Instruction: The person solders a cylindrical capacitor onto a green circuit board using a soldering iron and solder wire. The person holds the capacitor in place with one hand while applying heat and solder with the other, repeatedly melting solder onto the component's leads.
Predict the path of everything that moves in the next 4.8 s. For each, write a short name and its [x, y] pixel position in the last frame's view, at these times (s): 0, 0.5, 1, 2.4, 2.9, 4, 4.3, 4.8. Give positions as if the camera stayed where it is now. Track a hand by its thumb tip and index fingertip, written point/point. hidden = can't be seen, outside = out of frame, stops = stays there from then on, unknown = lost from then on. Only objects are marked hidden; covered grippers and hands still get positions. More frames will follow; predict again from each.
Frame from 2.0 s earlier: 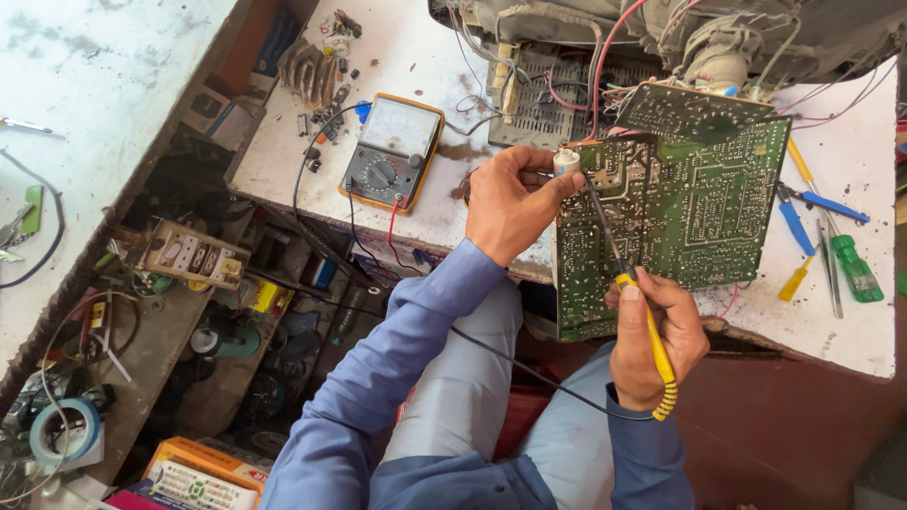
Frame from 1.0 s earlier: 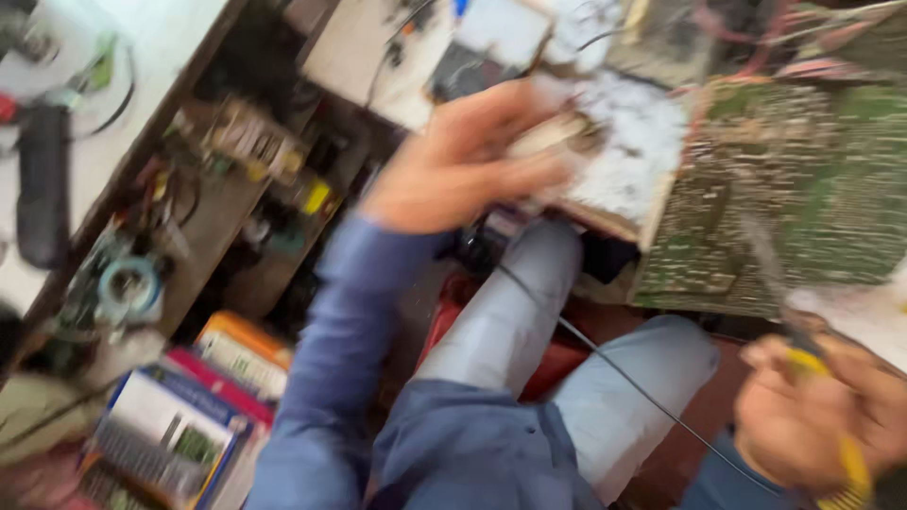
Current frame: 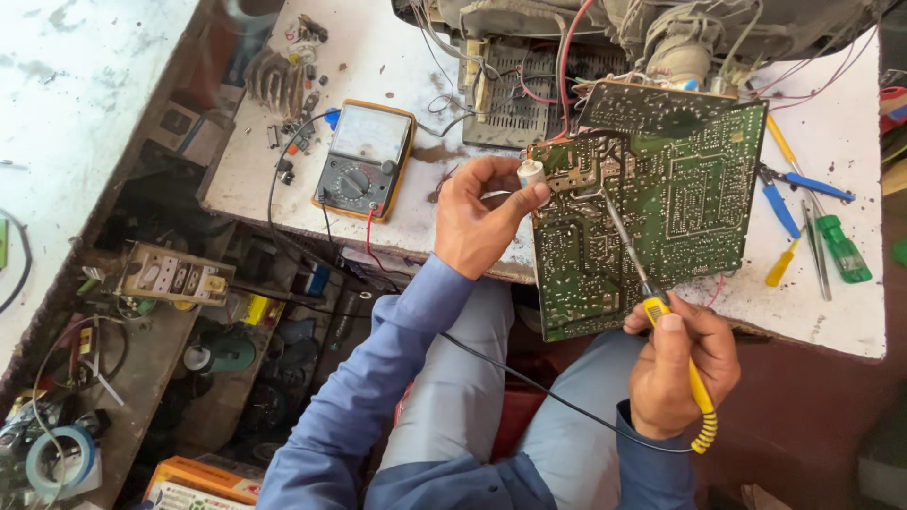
yellow-handled soldering iron: [659, 315] [625, 297] [621, 290] [617, 278] [610, 279] stops
right hand: [672, 319]/[671, 305] [636, 303]/[638, 286] [631, 296]/[634, 279] [622, 280]/[626, 265] [613, 283]/[619, 267] stops

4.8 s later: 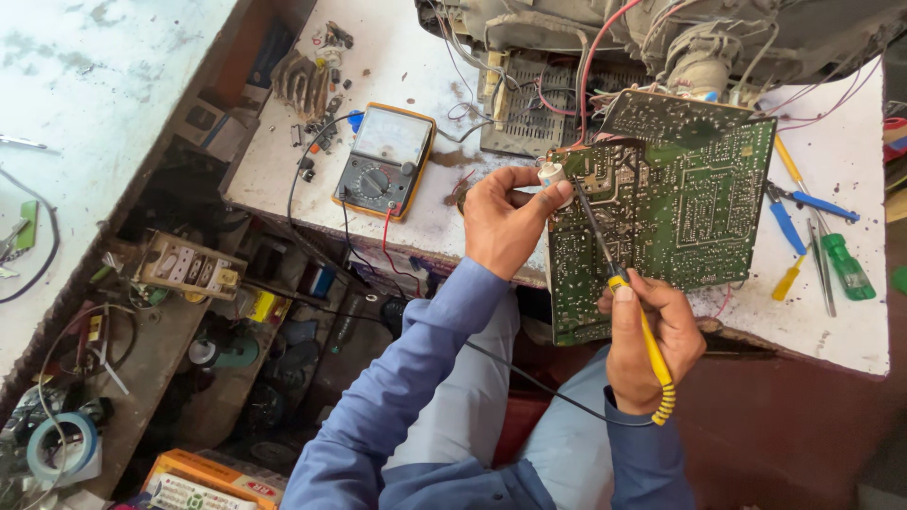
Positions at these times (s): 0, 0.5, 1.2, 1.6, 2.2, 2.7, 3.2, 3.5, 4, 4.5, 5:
yellow-handled soldering iron: [621, 288] [619, 287] [715, 366] [712, 344] [652, 306] [634, 286] [629, 284] [624, 284] stops
small white cylinder: [551, 176] [554, 172] [304, 401] [535, 218] [555, 182] stops
left hand: [563, 186]/[547, 180] [564, 182]/[545, 179] [313, 387]/[298, 383] [538, 238]/[524, 217] [572, 193]/[553, 180] [568, 191]/[550, 178] stops
right hand: [625, 292]/[630, 278] [624, 292]/[628, 278] [742, 376]/[727, 365] [731, 354]/[722, 341] [665, 315]/[667, 296] [643, 292]/[645, 275] [640, 292]/[641, 276] [631, 292]/[634, 274] [631, 290]/[636, 270] [624, 289]/[633, 270] [622, 287]/[630, 268]

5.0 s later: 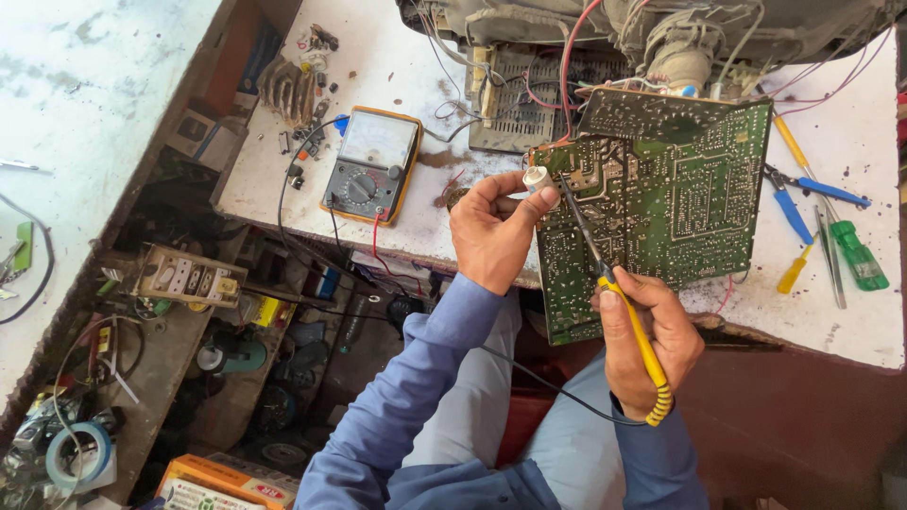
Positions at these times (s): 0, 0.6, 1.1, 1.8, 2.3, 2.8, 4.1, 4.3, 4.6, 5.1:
yellow-handled soldering iron: [609, 286] [610, 287] [611, 288] [611, 288] [677, 336] [716, 352] [631, 294] [627, 288] [624, 285] [612, 286]
small white cylinder: [537, 180] [537, 179] [538, 179] [540, 180] [501, 203] [374, 314] [545, 179] stops
left hand: [550, 192]/[535, 177] [551, 191]/[536, 178] [550, 190]/[537, 176] [551, 190]/[537, 178] [493, 233]/[478, 209] [383, 320]/[368, 310] [558, 187]/[540, 178] stops
right hand: [610, 293]/[619, 273] [610, 293]/[619, 273] [610, 292]/[620, 273] [613, 294]/[622, 275] [690, 346]/[693, 325] [736, 368]/[728, 350] [641, 301]/[644, 282] [634, 295]/[637, 276] [634, 291]/[636, 273] [616, 290]/[622, 274]

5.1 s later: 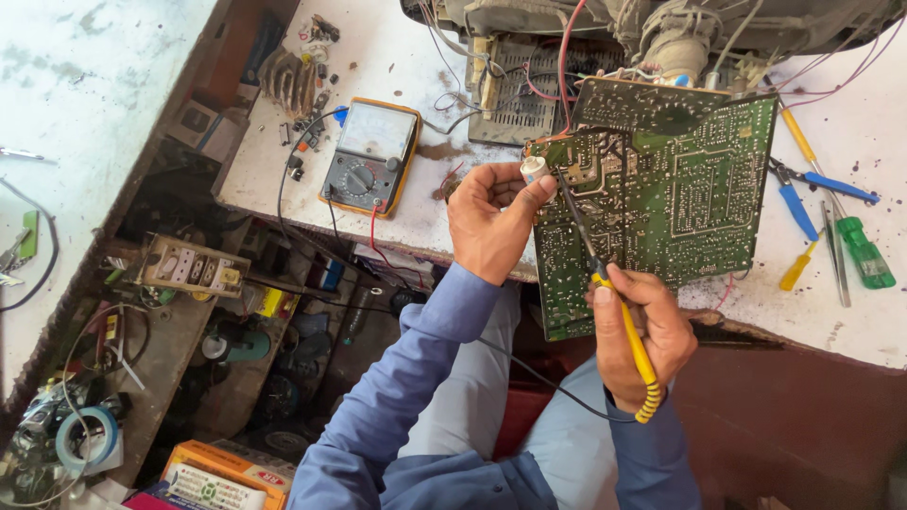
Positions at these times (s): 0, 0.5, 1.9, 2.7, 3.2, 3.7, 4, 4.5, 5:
yellow-handled soldering iron: [604, 285] [608, 283] [608, 284] [606, 284] [605, 283] [607, 280] [607, 280] [638, 314] [717, 358]
small white cylinder: [534, 170] [535, 171] [535, 171] [538, 166] [537, 167] [536, 166] [536, 164] [523, 175] [352, 325]
left hand: [547, 180]/[533, 172] [548, 181]/[533, 173] [547, 180]/[534, 173] [548, 176]/[534, 172] [548, 176]/[536, 171] [547, 175]/[535, 170] [547, 175]/[536, 170] [522, 195]/[506, 175] [362, 332]/[347, 324]
right hand: [608, 288]/[614, 273] [611, 288]/[618, 268] [610, 288]/[616, 269] [607, 288]/[616, 267] [609, 287]/[616, 267] [610, 286]/[617, 267] [610, 284]/[617, 265] [647, 331]/[650, 306] [736, 375]/[730, 353]

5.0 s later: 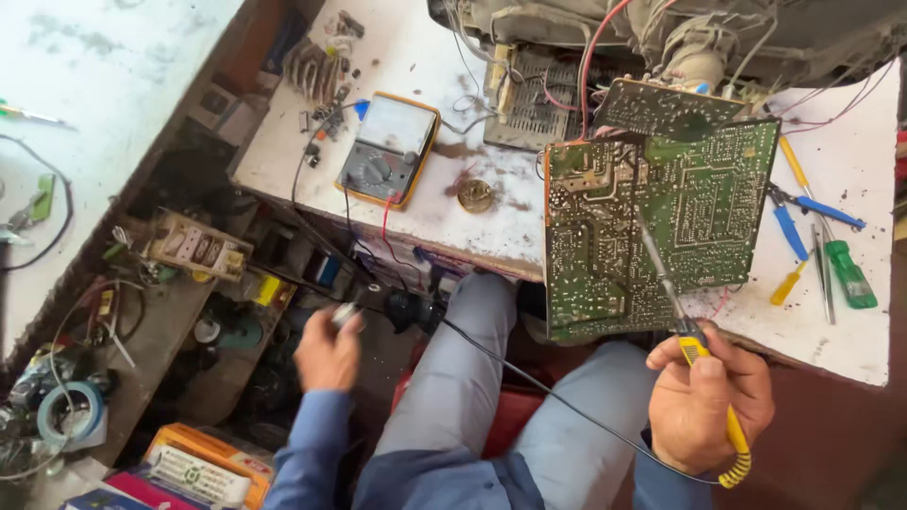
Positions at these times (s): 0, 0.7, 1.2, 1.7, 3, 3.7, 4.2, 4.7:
yellow-handled soldering iron: [694, 351] [542, 306] [498, 256] [486, 245] [643, 303] [618, 285] [613, 283] [611, 282]
small white cylinder: [346, 316] [447, 192] [452, 187] [451, 186] [542, 177] stops
left hand: [356, 323]/[341, 315] [451, 200]/[441, 196] [461, 192]/[446, 188] [460, 192]/[446, 190] [551, 188]/[529, 177] stops
right hand: [711, 366]/[707, 346] [546, 308]/[549, 291] [499, 253]/[501, 246] [488, 241]/[489, 237] [657, 306]/[655, 292] [628, 287]/[626, 274] [624, 288]/[625, 274] [619, 286]/[621, 272]

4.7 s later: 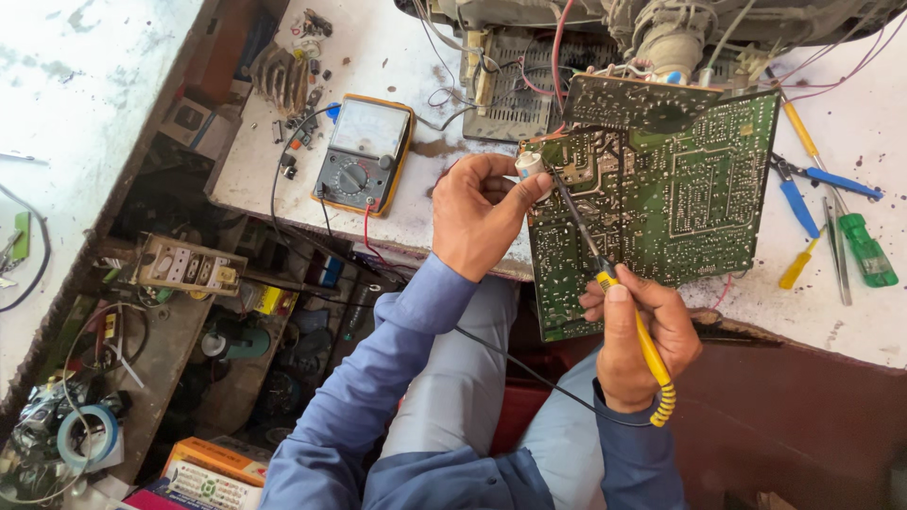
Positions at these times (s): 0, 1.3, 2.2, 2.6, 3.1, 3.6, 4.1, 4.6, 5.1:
yellow-handled soldering iron: [611, 285] [591, 287] [591, 287] [592, 286] [592, 285] [592, 284] [594, 285] [681, 382] [671, 351]
small white cylinder: [530, 167] [524, 167] [526, 167] [525, 167] [525, 166] [527, 166] [529, 165] [295, 333] [411, 277]
left hand: [544, 180]/[517, 175] [538, 178]/[521, 170] [536, 178]/[524, 171] [537, 178]/[523, 172] [536, 177]/[524, 172] [539, 178]/[528, 174] [538, 177]/[523, 174] [353, 306]/[346, 293] [415, 287]/[414, 273]
right hand: [620, 290]/[621, 274] [591, 293]/[598, 276] [590, 289]/[600, 270] [591, 288]/[601, 269] [594, 288]/[602, 270] [595, 289]/[601, 269] [598, 290]/[604, 271] [694, 388]/[696, 361] [682, 361]/[689, 337]

